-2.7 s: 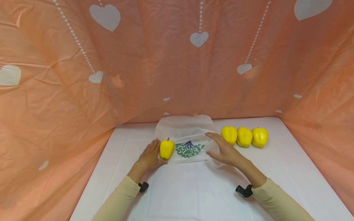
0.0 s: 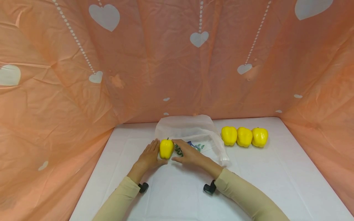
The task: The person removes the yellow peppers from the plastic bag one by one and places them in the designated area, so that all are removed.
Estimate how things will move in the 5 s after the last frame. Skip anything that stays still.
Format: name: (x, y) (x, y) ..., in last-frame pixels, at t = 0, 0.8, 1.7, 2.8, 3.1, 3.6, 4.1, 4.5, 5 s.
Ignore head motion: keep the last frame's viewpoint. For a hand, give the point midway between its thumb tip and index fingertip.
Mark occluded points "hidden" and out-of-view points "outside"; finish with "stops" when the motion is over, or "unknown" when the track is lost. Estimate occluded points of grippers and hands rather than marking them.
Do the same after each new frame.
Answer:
yellow bell pepper: (166, 149) (167, 148) (171, 148) (192, 144) (199, 142) (212, 141) (224, 138) (233, 135) hidden
right hand: (170, 150) (168, 147) (173, 147) (194, 144) (202, 143) (214, 142) (227, 139) (237, 137) unknown

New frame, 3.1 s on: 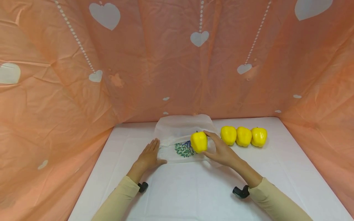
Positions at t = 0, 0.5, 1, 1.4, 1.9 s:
yellow bell pepper: (199, 142) (211, 140) (223, 137) (233, 135) hidden
right hand: (202, 142) (214, 141) (226, 139) (237, 136) unknown

